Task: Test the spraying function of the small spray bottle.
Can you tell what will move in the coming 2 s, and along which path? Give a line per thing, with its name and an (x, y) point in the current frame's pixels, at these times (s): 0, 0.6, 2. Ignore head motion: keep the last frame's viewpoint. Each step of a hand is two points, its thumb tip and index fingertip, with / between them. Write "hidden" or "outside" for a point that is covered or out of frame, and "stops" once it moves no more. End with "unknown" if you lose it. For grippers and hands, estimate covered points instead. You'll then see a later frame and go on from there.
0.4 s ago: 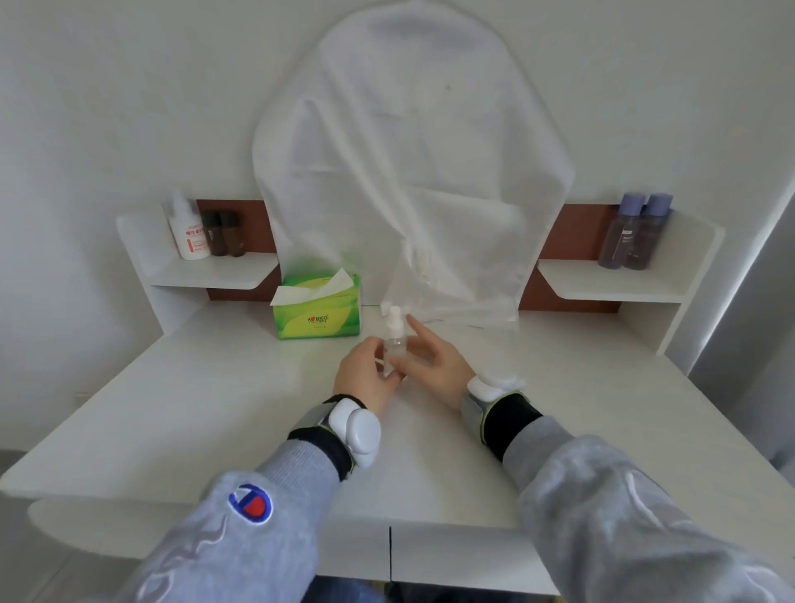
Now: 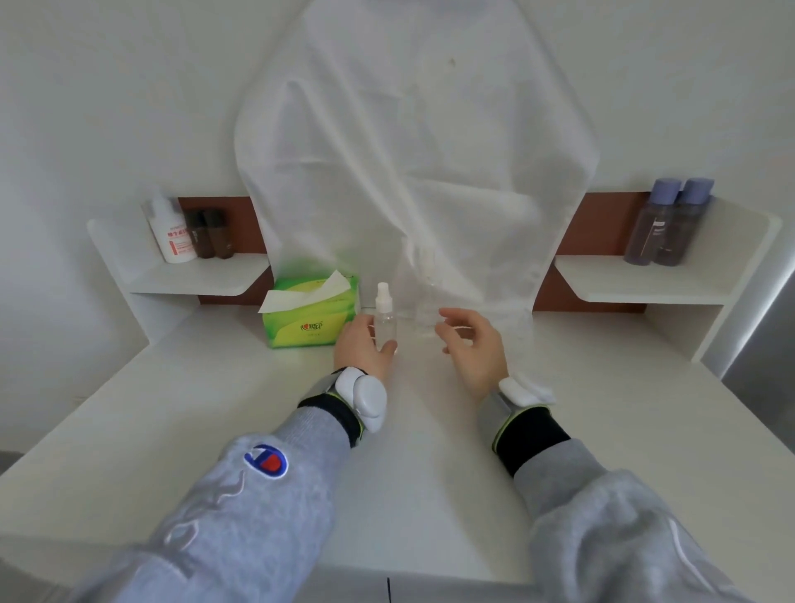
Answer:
small clear spray bottle with white nozzle: (385, 318) (394, 301) (393, 303)
left hand: (392, 343)/(380, 330) (397, 327)/(386, 314) (370, 390)/(356, 380)
right hand: (444, 323)/(443, 312) (431, 335)/(421, 317) (450, 365)/(446, 359)

